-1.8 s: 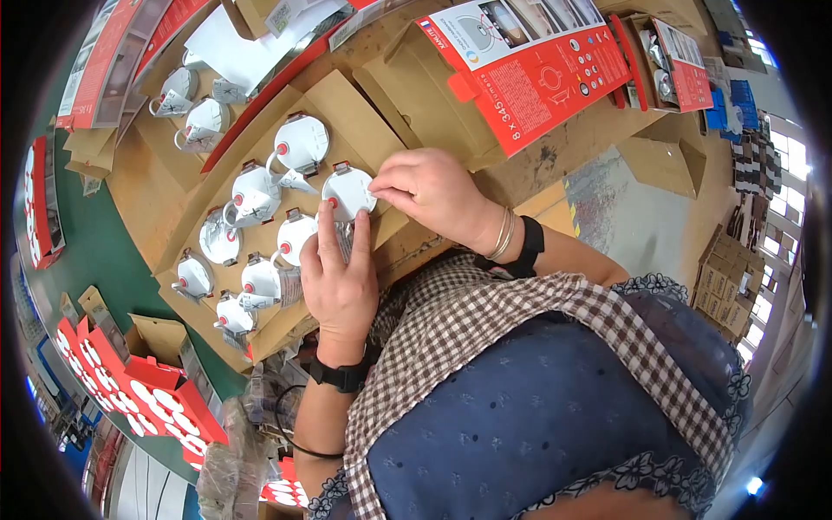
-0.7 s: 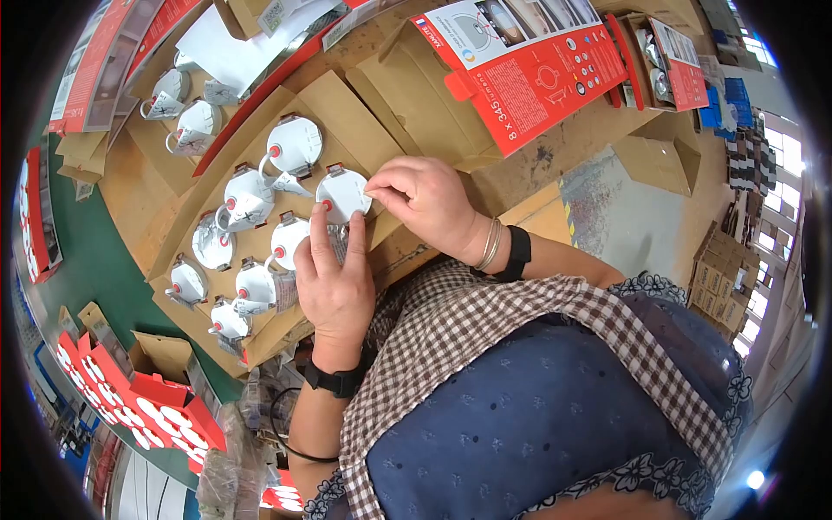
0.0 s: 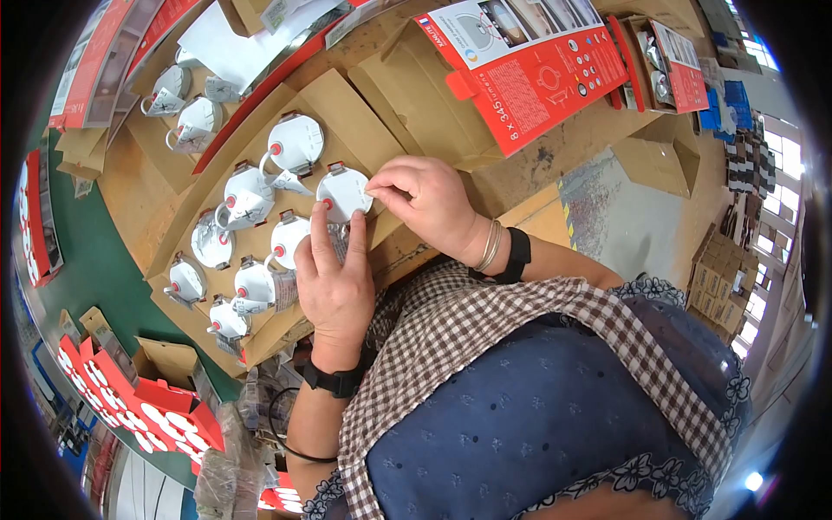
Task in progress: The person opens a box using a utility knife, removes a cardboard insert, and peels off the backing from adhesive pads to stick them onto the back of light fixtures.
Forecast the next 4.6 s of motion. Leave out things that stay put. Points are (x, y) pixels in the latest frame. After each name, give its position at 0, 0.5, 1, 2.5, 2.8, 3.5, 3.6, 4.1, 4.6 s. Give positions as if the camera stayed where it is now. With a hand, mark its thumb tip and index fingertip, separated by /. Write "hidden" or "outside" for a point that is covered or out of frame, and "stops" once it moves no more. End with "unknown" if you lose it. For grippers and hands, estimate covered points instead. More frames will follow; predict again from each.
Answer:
left hand: (347, 251)/(358, 213) (348, 254)/(358, 214) (353, 256)/(355, 215) (290, 187)/(279, 147) (290, 188)/(277, 148) unknown
right hand: (376, 190)/(375, 187) (377, 190)/(373, 186) (367, 172)/(363, 169) (319, 134)/(318, 129) stops

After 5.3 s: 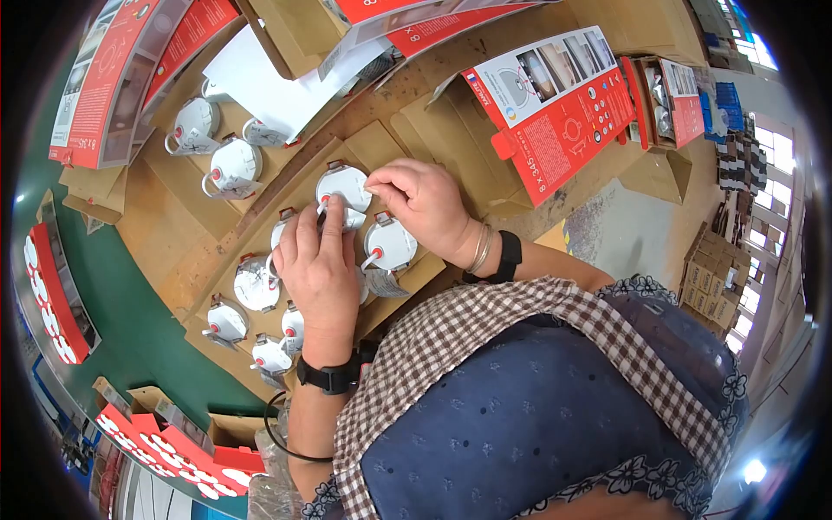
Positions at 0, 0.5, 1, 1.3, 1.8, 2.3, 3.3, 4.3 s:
left hand: (344, 233)/(335, 197) (343, 234)/(335, 199) (344, 234)/(336, 199) (344, 235)/(337, 199) (344, 238)/(337, 202) (312, 310)/(296, 292) (300, 284)/(304, 259) (300, 276)/(305, 252)
right hand: (373, 189)/(374, 184) (373, 191)/(373, 185) (373, 190)/(374, 186) (375, 189)/(375, 184) (376, 192)/(374, 187) (339, 283)/(332, 274) (326, 237)/(324, 233) (322, 236)/(324, 233)

